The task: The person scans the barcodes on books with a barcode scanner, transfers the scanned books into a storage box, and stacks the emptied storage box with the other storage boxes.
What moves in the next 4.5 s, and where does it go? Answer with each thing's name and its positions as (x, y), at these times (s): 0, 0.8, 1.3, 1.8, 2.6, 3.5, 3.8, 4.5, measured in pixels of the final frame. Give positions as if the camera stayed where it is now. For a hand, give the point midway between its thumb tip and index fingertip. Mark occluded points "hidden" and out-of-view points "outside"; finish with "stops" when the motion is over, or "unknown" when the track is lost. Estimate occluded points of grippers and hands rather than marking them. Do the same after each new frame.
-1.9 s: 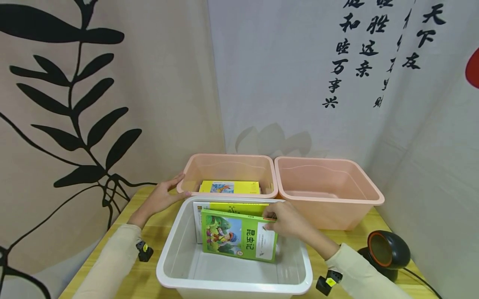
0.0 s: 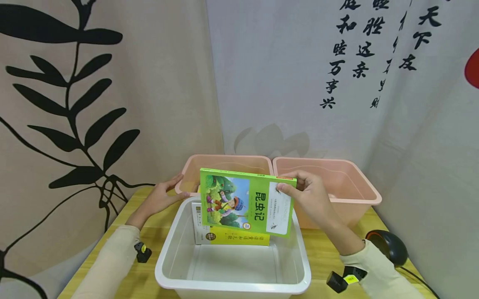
green illustrated book: (246, 203) (278, 190) (306, 188) (339, 190) (376, 218) (382, 255) (385, 261) (384, 257)
right hand: (274, 184) (308, 168) (339, 166) (373, 167) (411, 191) (401, 226) (400, 232) (403, 229)

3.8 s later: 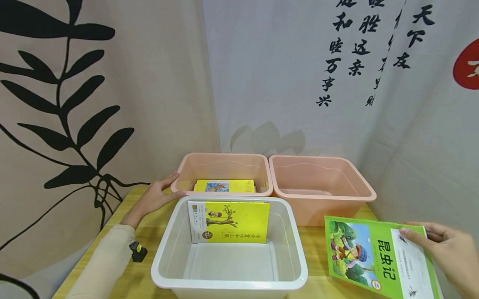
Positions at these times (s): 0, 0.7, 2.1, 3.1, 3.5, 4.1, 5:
green illustrated book: (380, 257) (379, 252) (335, 176) (278, 162) (256, 161) (229, 163) (222, 180)
right hand: (394, 228) (397, 225) (364, 154) (301, 139) (279, 139) (251, 144) (238, 162)

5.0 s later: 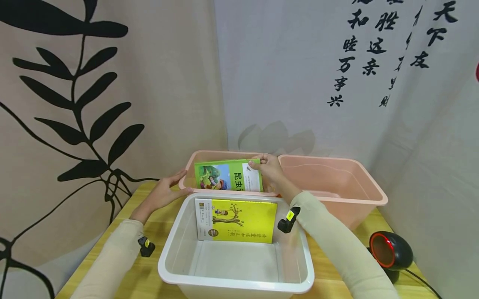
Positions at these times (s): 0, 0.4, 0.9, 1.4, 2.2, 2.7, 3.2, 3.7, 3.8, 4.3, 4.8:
green illustrated book: (229, 179) (233, 179) (237, 178) (236, 185) stops
right hand: (245, 162) (249, 164) (251, 164) (258, 164) (262, 186) (261, 199) (261, 204) (260, 207) (260, 207) stops

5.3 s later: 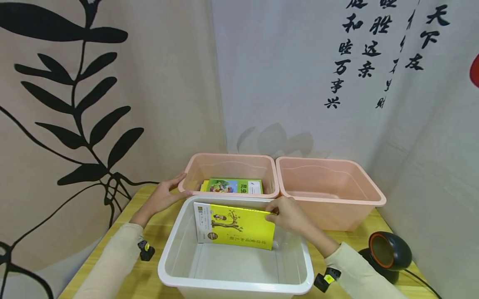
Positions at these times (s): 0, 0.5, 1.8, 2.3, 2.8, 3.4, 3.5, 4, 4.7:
yellow book with tree drawing: (235, 226) (236, 226) (249, 204) (267, 194) (299, 190) (344, 191) (351, 193) (375, 215) (381, 249)
right hand: (261, 216) (258, 209) (284, 187) (306, 176) (340, 174) (390, 177) (398, 179) (423, 195) (416, 227)

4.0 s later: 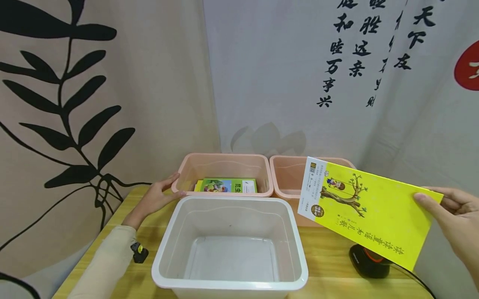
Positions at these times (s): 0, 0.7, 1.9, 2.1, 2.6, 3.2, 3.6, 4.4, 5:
yellow book with tree drawing: (367, 212) (372, 244) (377, 255) (377, 249) (375, 224) (350, 182) (328, 171) (277, 160) (243, 161)
right hand: (411, 191) (405, 222) (413, 236) (415, 230) (417, 200) (390, 160) (362, 149) (303, 138) (268, 140)

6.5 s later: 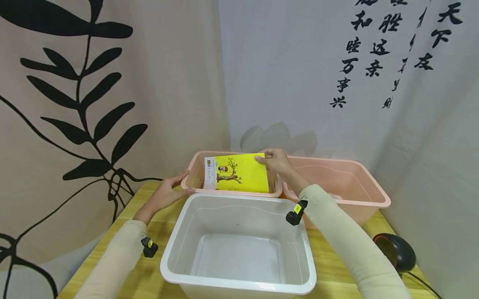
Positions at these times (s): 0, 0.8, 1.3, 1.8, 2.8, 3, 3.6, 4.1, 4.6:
yellow book with tree drawing: (236, 174) (237, 184) stops
left hand: (187, 179) (188, 179) (187, 179) (180, 185) (176, 217) (178, 219) stops
right hand: (252, 157) (264, 155) (273, 158) (290, 173) (309, 221) (306, 226) (299, 231) stops

